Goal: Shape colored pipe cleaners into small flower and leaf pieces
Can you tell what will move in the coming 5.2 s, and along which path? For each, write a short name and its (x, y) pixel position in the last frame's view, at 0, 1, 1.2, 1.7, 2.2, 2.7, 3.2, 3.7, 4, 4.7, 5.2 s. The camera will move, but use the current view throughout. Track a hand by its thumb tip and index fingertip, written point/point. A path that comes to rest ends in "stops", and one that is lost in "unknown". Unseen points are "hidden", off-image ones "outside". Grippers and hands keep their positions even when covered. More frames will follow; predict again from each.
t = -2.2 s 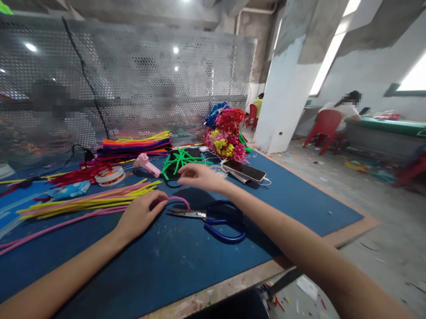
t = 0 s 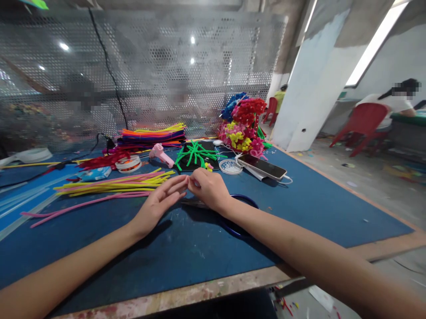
short pink pipe cleaner: (187, 181) (177, 184) (178, 182) (181, 180) (187, 180) (188, 183) (178, 199) (179, 191) (173, 186) stops
left hand: (180, 193)/(185, 177) (173, 185)/(173, 181) (176, 187)/(178, 179) (178, 188)/(181, 180) (189, 208)/(190, 178) (183, 199)/(189, 182) (175, 191)/(178, 187) (175, 187)/(178, 191) (170, 183)/(172, 182) (170, 181)/(172, 179) (177, 188)/(178, 184)
right hand: (190, 179)/(192, 183) (182, 184)/(180, 184) (185, 182)/(178, 182) (187, 178)/(183, 179) (190, 174)/(186, 175) (188, 175)/(185, 178) (173, 187)/(178, 197) (173, 184)/(178, 193) (175, 183)/(171, 189) (173, 187)/(175, 188) (179, 186)/(178, 189)

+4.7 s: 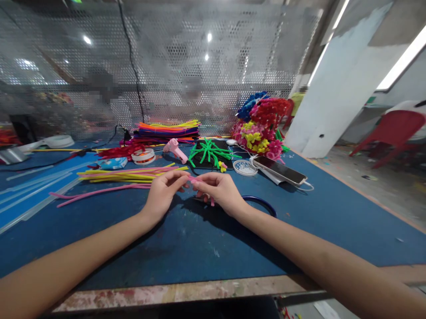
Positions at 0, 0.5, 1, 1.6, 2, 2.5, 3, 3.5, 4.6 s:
short pink pipe cleaner: (194, 182) (192, 181) (193, 190) (195, 187) (191, 191) (191, 199) (193, 196) (194, 194) (199, 211)
left hand: (189, 177)/(190, 175) (196, 185)/(196, 181) (193, 182)/(192, 183) (196, 186)/(197, 187) (197, 190)/(195, 191) (192, 196)/(189, 196) (196, 195)/(194, 198) (196, 190)/(193, 196) (200, 202)/(183, 184)
right hand: (193, 183)/(192, 184) (197, 182)/(195, 185) (195, 190)/(193, 185) (199, 188)/(195, 187) (198, 192)/(192, 192) (201, 199)/(192, 194) (198, 194)/(199, 199) (197, 195)/(200, 197) (195, 195)/(198, 202)

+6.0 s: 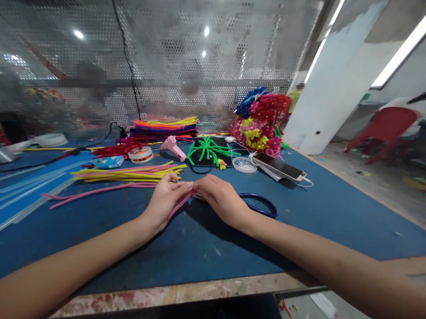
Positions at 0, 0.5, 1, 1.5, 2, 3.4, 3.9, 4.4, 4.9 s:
short pink pipe cleaner: (186, 197) (201, 200) (205, 203) (202, 198) (198, 188) (196, 187) (196, 197) (197, 197) (194, 200)
left hand: (195, 185)/(178, 180) (198, 189)/(180, 181) (200, 194)/(185, 187) (196, 197)/(200, 192) (200, 196)/(199, 191) (199, 189)/(196, 195) (192, 191)/(196, 190) (191, 190)/(193, 191) (190, 188)/(194, 186)
right hand: (199, 190)/(194, 194) (205, 185)/(205, 186) (199, 192)/(202, 191) (199, 187)/(200, 187) (202, 181)/(201, 181) (201, 188)/(199, 181) (198, 195)/(203, 182) (197, 196)/(202, 184) (194, 202)/(198, 191)

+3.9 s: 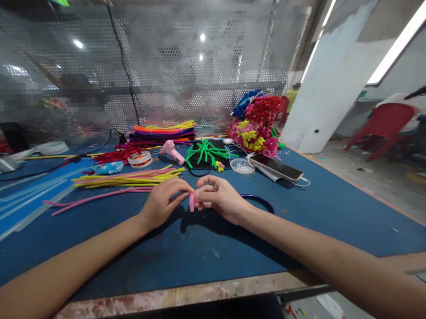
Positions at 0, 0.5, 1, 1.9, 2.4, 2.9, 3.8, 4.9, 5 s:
short pink pipe cleaner: (193, 200) (193, 200) (191, 203) (192, 201) (196, 186) (193, 191) (191, 193) (196, 200) (194, 202)
left hand: (189, 194)/(193, 193) (188, 193)/(190, 194) (188, 191)/(191, 189) (184, 193)/(188, 194) (195, 192)/(195, 191) (196, 199)/(193, 193) (189, 195)/(190, 188) (196, 193)/(186, 186) (196, 193)/(187, 186)
right hand: (194, 197)/(199, 185) (193, 199)/(199, 187) (190, 205)/(194, 194) (189, 207)/(196, 195) (194, 191)/(202, 187) (193, 191)/(194, 183) (191, 198)/(190, 196) (192, 201)/(200, 205) (192, 202)/(200, 205)

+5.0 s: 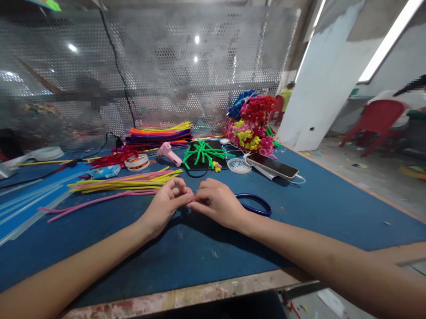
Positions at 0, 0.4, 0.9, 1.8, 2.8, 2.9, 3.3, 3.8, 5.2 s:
short pink pipe cleaner: (191, 203) (185, 191) (191, 183) (188, 190) (190, 195) (190, 196) (190, 201) (193, 199) (187, 185)
blue-handled scissors: (238, 205) (238, 205) (238, 205) (238, 205) (238, 205) (238, 205) (238, 205) (238, 205) (229, 206)
left hand: (193, 194)/(184, 187) (184, 183)/(177, 178) (186, 192)/(187, 185) (187, 189)/(191, 188) (179, 196)/(188, 192) (179, 197)/(188, 193) (182, 200)/(190, 197) (188, 199)/(189, 203) (189, 187)/(186, 191)
right hand: (189, 203)/(197, 206) (192, 197)/(189, 195) (191, 189)/(193, 194) (187, 195)/(190, 201) (196, 197)/(198, 197) (195, 196)/(198, 199) (193, 197)/(198, 201) (196, 201)/(199, 206) (226, 208)/(228, 202)

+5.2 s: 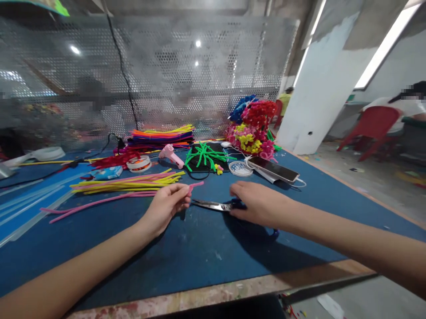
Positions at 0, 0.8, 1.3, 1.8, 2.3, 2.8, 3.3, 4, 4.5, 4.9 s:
short pink pipe cleaner: (192, 187) (184, 183) (188, 188) (188, 190) (192, 192) (207, 210) (212, 187) hidden hidden hidden
blue-handled scissors: (233, 208) (222, 203) (214, 202) (214, 200) (223, 194) (217, 210) stops
left hand: (194, 189)/(191, 193) (184, 185)/(183, 189) (187, 191)/(187, 192) (189, 191)/(188, 194) (193, 193)/(193, 195) (208, 212)/(204, 208) (207, 209)/(201, 208) (209, 211)/(204, 211) stops
right hand: (231, 210)/(233, 205) (212, 218)/(228, 220) (196, 210)/(217, 220) (198, 201)/(221, 221) (206, 195)/(234, 218) (212, 214)/(216, 212) (214, 189)/(215, 194) (197, 171)/(196, 170) (183, 169)/(182, 172) (176, 170)/(174, 170)

